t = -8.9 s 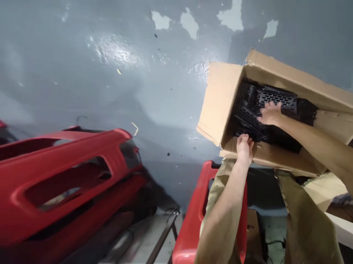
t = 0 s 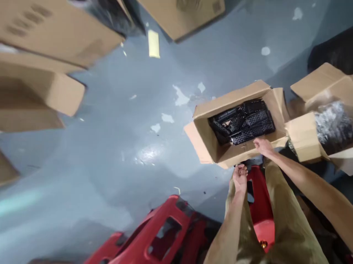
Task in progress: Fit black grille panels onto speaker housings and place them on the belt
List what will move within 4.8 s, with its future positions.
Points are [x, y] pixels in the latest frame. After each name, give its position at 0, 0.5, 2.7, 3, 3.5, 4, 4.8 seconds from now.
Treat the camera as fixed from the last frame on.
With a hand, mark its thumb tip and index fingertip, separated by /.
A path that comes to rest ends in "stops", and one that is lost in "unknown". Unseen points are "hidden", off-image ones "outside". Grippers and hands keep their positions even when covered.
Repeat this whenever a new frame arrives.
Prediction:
stack of black grille panels: hidden [245, 135] [237, 138] [218, 154] [229, 139] [225, 138] [211, 148]
left hand: [245, 164]/[244, 168] [235, 147]/[239, 148] [225, 146]/[226, 152] [215, 150]/[218, 154] [230, 141]/[232, 142] [225, 146]/[216, 145] [215, 154]/[214, 150]
right hand: [256, 146]/[253, 146] [248, 133]/[247, 132] [242, 135]/[244, 130] [247, 130]/[250, 121] [233, 138]/[235, 127] [228, 144]/[224, 131] [260, 121]/[258, 118]

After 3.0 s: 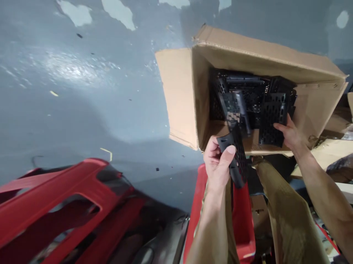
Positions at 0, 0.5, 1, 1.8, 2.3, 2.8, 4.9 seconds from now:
stack of black grille panels: [234, 153] [249, 128] [239, 123] [211, 128] [210, 125] [208, 125] [139, 145]
left hand: [236, 146]/[228, 149] [259, 136]/[254, 136] [243, 138]/[223, 128] [217, 144]/[213, 134] [218, 142]/[213, 130] [216, 142]/[211, 130] [171, 161]/[169, 155]
right hand: [272, 125]/[275, 114] [259, 130]/[258, 112] [243, 135]/[239, 109] [276, 117]/[274, 113] [277, 128]/[274, 123] [271, 116]/[275, 110] [231, 109]/[232, 108]

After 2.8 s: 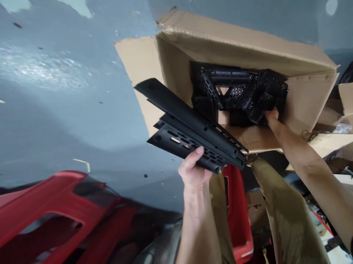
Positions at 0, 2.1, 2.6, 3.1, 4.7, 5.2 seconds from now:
stack of black grille panels: [190, 128] [92, 163] [97, 158] [132, 151] outside outside
left hand: [201, 146]/[195, 133] [147, 174]/[145, 166] [150, 176]/[151, 176] [162, 172]/[161, 165] outside outside
right hand: [264, 112]/[268, 106] [220, 107]/[222, 106] [211, 104]/[220, 99] [214, 105]/[216, 104] outside outside

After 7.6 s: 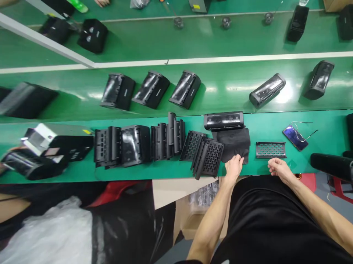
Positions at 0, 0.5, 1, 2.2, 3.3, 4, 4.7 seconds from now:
black perforated grille panel: [271, 150] [271, 150] [272, 151] [274, 153] [270, 140] [276, 129] [273, 144]
black mesh fabric sheet: [232, 145] [256, 156] [269, 155] [269, 154] [259, 147] [268, 138] [272, 146]
black speaker housing: [319, 80] [319, 80] [319, 80] [319, 80] hidden [344, 109] [346, 118]
left hand: [243, 159]/[242, 162] [256, 158]/[255, 161] [259, 147]/[259, 146] [256, 143]/[254, 140] [250, 136]/[247, 133] [256, 129]/[253, 126] [252, 140]/[253, 134]
right hand: [266, 162]/[270, 164] [260, 152]/[260, 154] [284, 149]/[283, 150] [289, 150]/[293, 153] unknown

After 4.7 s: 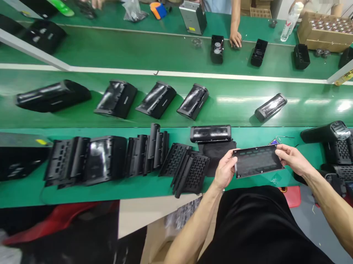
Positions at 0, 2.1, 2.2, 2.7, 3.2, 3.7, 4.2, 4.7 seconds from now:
black perforated grille panel: [258, 161] [224, 135] [226, 136] [227, 148] [237, 150] [248, 153] [254, 158] [255, 168]
black mesh fabric sheet: [258, 161] [225, 135] [226, 137] hidden hidden hidden hidden hidden
black speaker housing: [271, 107] [262, 100] [261, 108] [241, 140] [242, 143] [251, 142] [260, 146] [255, 172]
left hand: [238, 157]/[240, 150] [210, 130]/[229, 128] [212, 131]/[231, 129] [218, 140]/[239, 132] [223, 145]/[240, 136] [218, 142]/[210, 120] [231, 150]/[242, 145] [246, 180]/[244, 147]
right hand: [274, 151]/[274, 151] [263, 96]/[264, 96] [262, 108]/[265, 102] [241, 149]/[251, 120] [243, 153]/[250, 125] [260, 161]/[277, 136] [265, 169]/[279, 132] [263, 186]/[261, 153]

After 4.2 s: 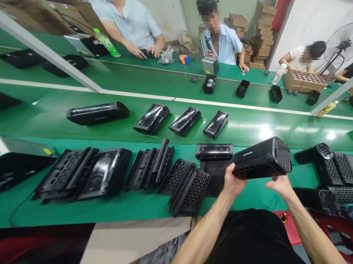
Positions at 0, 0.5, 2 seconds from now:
black perforated grille panel: [256, 171] [257, 181] hidden
black speaker housing: [261, 159] [257, 182] [267, 189]
left hand: [236, 163]/[245, 160] [250, 189]/[247, 161] [267, 206]/[264, 176]
right hand: [266, 178]/[276, 149] [265, 201]/[262, 167] [269, 202]/[264, 171]

